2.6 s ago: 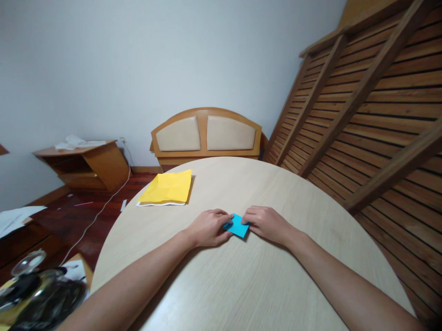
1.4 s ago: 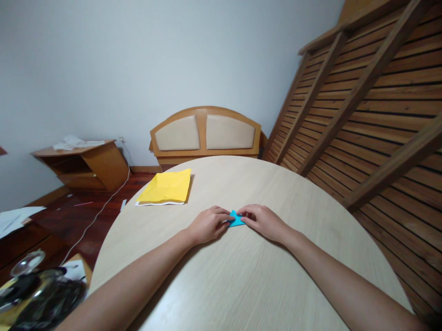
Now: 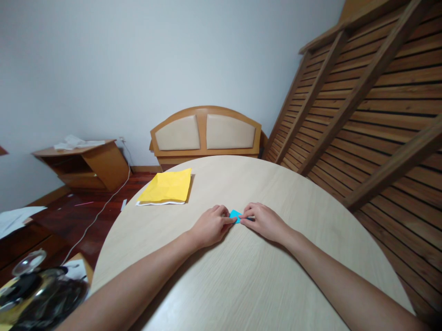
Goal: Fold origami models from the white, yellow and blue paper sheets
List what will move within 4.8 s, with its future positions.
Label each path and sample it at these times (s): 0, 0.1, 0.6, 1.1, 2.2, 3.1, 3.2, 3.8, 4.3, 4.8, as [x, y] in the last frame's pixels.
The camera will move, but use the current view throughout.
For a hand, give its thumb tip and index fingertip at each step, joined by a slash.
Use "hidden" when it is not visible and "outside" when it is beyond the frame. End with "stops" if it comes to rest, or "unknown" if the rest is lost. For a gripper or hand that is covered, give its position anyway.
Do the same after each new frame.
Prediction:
left hand: [233, 224]/[237, 223] [233, 224]/[237, 223] [233, 224]/[237, 223] [233, 223]/[236, 221] [231, 223]/[232, 221] [231, 217]/[233, 214] [232, 217]/[234, 214] [234, 218]/[239, 214] [236, 220]/[233, 212] [232, 214]/[229, 213]
right hand: [240, 220]/[239, 222] [242, 220]/[241, 222] [247, 226]/[246, 226] [248, 232]/[243, 225] [236, 222]/[229, 216] [243, 217]/[231, 209] [243, 216]/[231, 208] [239, 208]/[234, 200] [236, 208]/[233, 208] [234, 213]/[232, 206]

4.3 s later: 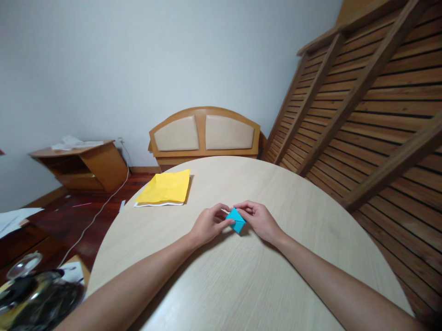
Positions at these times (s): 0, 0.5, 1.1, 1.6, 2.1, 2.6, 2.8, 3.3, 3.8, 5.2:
blue origami paper: [236, 221] [232, 213] stops
left hand: [234, 221]/[231, 213] [231, 215]/[228, 214] [230, 213]/[229, 216] [230, 213]/[229, 217] [235, 222]/[230, 225] [235, 221]/[233, 221] [235, 219]/[234, 220] [233, 212]/[230, 213] [234, 215]/[231, 212] [227, 217]/[232, 210]
right hand: [235, 209]/[232, 209] [233, 214]/[231, 206] [235, 211]/[234, 205] [235, 213]/[234, 204] [236, 210]/[230, 207] [238, 207]/[231, 203] [236, 211]/[232, 201] [234, 213]/[230, 207] [233, 221]/[228, 214] [237, 222]/[234, 217]

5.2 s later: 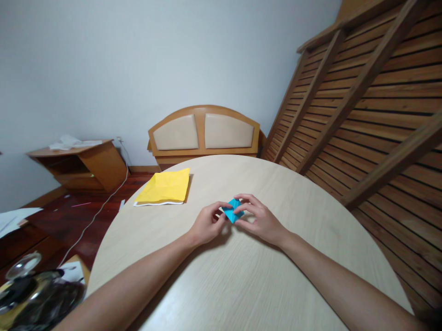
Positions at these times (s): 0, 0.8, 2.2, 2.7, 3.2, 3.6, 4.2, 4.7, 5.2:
blue origami paper: [233, 211] [231, 213] [230, 216] [230, 217] [233, 219] [233, 219] [230, 212] [232, 214] [234, 218]
left hand: [227, 215]/[233, 209] [230, 210]/[232, 211] [232, 216]/[234, 216] [231, 216]/[233, 216] [231, 217]/[232, 216] [231, 218]/[232, 218] stops
right hand: [237, 220]/[234, 215] [237, 212]/[237, 210] [235, 216]/[235, 218] [237, 214]/[237, 213] [237, 215]/[237, 215] [236, 217]/[236, 216] [237, 215]/[235, 216] [242, 213]/[235, 213] [240, 219]/[237, 219]

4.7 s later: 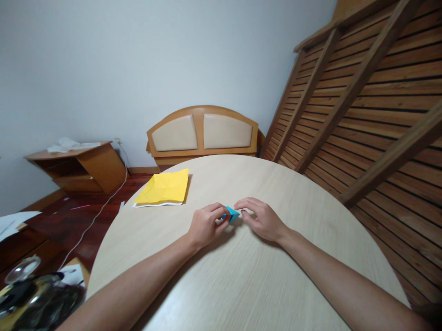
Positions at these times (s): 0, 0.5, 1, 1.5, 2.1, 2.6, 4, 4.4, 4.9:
left hand: [229, 218]/[231, 218] [230, 220]/[233, 220] [229, 221]/[233, 220] [228, 218]/[230, 219] [229, 220]/[232, 220] [230, 217]/[233, 219] [222, 208]/[223, 206] [231, 226]/[230, 199] [232, 221]/[226, 195]
right hand: [242, 212]/[234, 212] [239, 218]/[236, 218] [238, 218]/[233, 217] [235, 217]/[234, 217] [234, 218]/[234, 221] [235, 218]/[235, 220] [240, 211]/[238, 213] [240, 212]/[238, 213] [236, 216]/[234, 218]

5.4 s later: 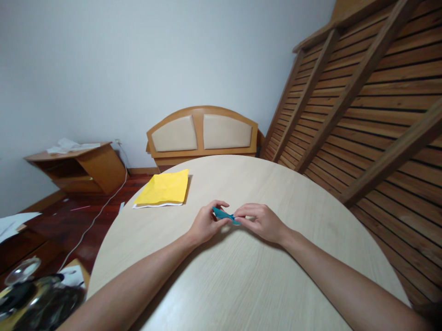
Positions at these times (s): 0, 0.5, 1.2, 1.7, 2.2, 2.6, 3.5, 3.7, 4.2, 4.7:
left hand: [231, 219]/[228, 207] [232, 218]/[227, 212] [231, 219]/[230, 218] [229, 214]/[228, 216] [230, 216]/[232, 213] [226, 216]/[236, 211] [227, 215]/[232, 217] stops
right hand: [236, 218]/[233, 223] [237, 219]/[234, 215] [237, 218]/[235, 218] [238, 215]/[236, 197] [238, 217]/[234, 198] [240, 213]/[236, 206] [236, 217]/[230, 219] stops

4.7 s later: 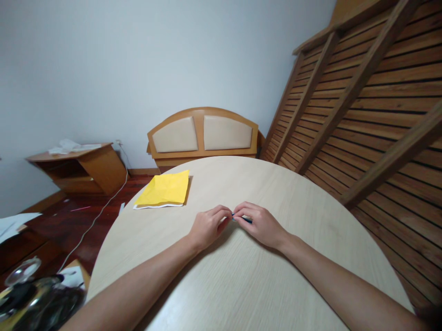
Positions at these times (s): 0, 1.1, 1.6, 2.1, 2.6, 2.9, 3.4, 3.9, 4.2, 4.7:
blue origami paper: [233, 217] [235, 215] [236, 217] [234, 215] [234, 213] stops
left hand: [227, 218]/[232, 219] [229, 217]/[233, 217] [228, 217]/[233, 218] [226, 213]/[228, 215] stops
right hand: [235, 218]/[232, 222] [237, 215]/[233, 213] [239, 219]/[229, 215] [238, 218]/[232, 218] [237, 217]/[238, 205] [236, 217]/[238, 206] [235, 214]/[241, 201] [232, 216]/[238, 202] [237, 210]/[245, 197] [236, 214]/[241, 198]

